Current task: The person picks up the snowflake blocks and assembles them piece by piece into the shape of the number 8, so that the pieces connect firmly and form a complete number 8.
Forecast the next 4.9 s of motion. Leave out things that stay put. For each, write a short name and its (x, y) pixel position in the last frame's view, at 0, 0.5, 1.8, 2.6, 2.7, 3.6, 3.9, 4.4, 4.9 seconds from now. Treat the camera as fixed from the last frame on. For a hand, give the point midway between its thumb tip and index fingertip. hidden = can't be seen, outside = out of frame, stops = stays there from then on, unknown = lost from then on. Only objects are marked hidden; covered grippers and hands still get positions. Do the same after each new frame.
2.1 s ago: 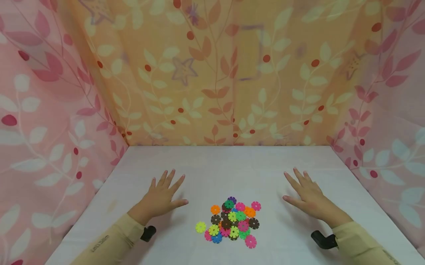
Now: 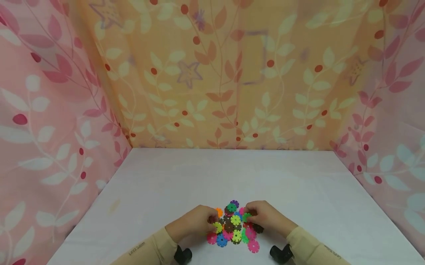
yellow snowflake block: (218, 227) (223, 209) (225, 210) (225, 213) (225, 211) (227, 215) (226, 214) (224, 213) (226, 207)
green snowflake block: (246, 216) (240, 207) (233, 207) (231, 210) (232, 208) (230, 208) (227, 207) (226, 205) (226, 199)
orange snowflake block: (252, 216) (252, 216) (252, 216) (252, 216) (252, 216) (252, 216) (252, 216) (252, 214) (242, 206)
left hand: (216, 230) (221, 211) (224, 210) (225, 213) (225, 211) (225, 216) (224, 216) (223, 214) (223, 208)
right hand: (245, 219) (239, 210) (233, 212) (231, 214) (232, 212) (246, 208) (251, 213) (253, 216) (242, 212)

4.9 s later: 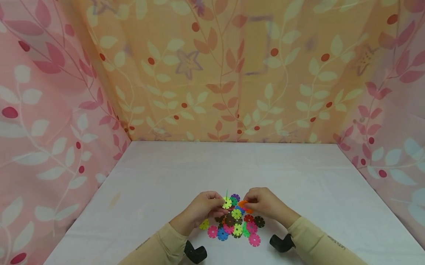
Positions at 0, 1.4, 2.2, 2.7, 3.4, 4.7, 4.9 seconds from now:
yellow snowflake block: (226, 202) (227, 200) (228, 203) (230, 204) (228, 206) (229, 214) (229, 215)
green snowflake block: (226, 195) (224, 193) (224, 196) (226, 197) (223, 200) (233, 207) (233, 207)
orange snowflake block: (243, 202) (237, 203) (235, 206) (237, 207) (232, 211) (232, 223) (231, 224)
pink snowflake block: hidden hidden hidden hidden (260, 203) (245, 199) (243, 200)
left hand: (224, 204) (227, 204) (228, 206) (230, 207) (227, 212) stops
right hand: (243, 208) (238, 208) (236, 211) (237, 212) (258, 204) (242, 202) (240, 203)

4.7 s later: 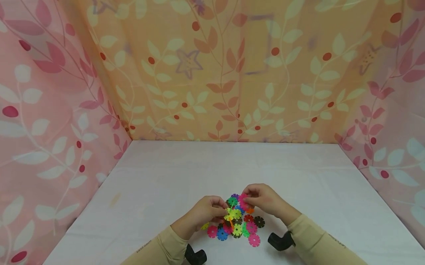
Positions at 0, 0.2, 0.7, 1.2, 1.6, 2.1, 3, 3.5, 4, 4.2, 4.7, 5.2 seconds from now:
pink snowflake block: (244, 199) (242, 200) (241, 200) (241, 201) (241, 202) (239, 203) (235, 201) (235, 201) (230, 202) stops
brown snowflake block: (259, 221) (259, 221) (259, 221) (259, 221) (259, 221) (259, 221) (259, 221) (259, 221) (259, 221) (260, 223) (246, 203) (240, 198)
right hand: (241, 202) (239, 203) (238, 203) (238, 205) (237, 205) (237, 206) (231, 202) (237, 197) (257, 219) (260, 224) (247, 207) (239, 202)

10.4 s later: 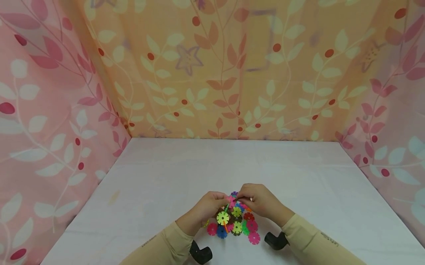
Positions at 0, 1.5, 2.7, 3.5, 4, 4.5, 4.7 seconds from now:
yellow snowflake block: (222, 218) (227, 227) (225, 228) (233, 235) (232, 232) (234, 231) (234, 230)
green snowflake block: (226, 209) (226, 218) (225, 218) (230, 225) (228, 222) stops
orange snowflake block: (226, 227) (233, 234) (232, 235) (240, 238) (240, 236) (240, 233) (241, 231)
pink snowflake block: (230, 202) (226, 209) (226, 210) (227, 215) (224, 213) stops
brown snowflake block: (238, 199) (233, 203) (233, 205) (230, 206) stops
pink snowflake block: hidden (246, 200) (239, 198) (234, 199) (231, 198) stops
orange snowflake block: (250, 208) (250, 208) (250, 208) (250, 208) (253, 208) (254, 205) (250, 199)
right hand: (236, 203) (243, 202) (238, 200) (238, 199) (251, 212) (252, 209) (247, 203)

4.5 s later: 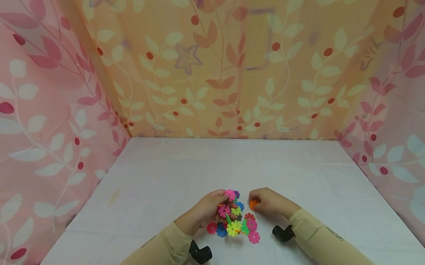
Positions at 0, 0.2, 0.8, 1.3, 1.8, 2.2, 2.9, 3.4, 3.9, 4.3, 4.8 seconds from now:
yellow snowflake block: (233, 230) (234, 228) (234, 227) (233, 227) (232, 227) (230, 227) (228, 227) (228, 225) (229, 226) (227, 227) (226, 224)
orange snowflake block: (254, 204) (250, 197) (239, 189) (240, 187) (239, 189) (239, 189) (239, 189) (239, 188) (238, 189) (236, 190) (238, 185)
right hand: (251, 208) (247, 202) (238, 194) (238, 191) (238, 193) (237, 194) (237, 193) (238, 192) (237, 191) (236, 192) (238, 188)

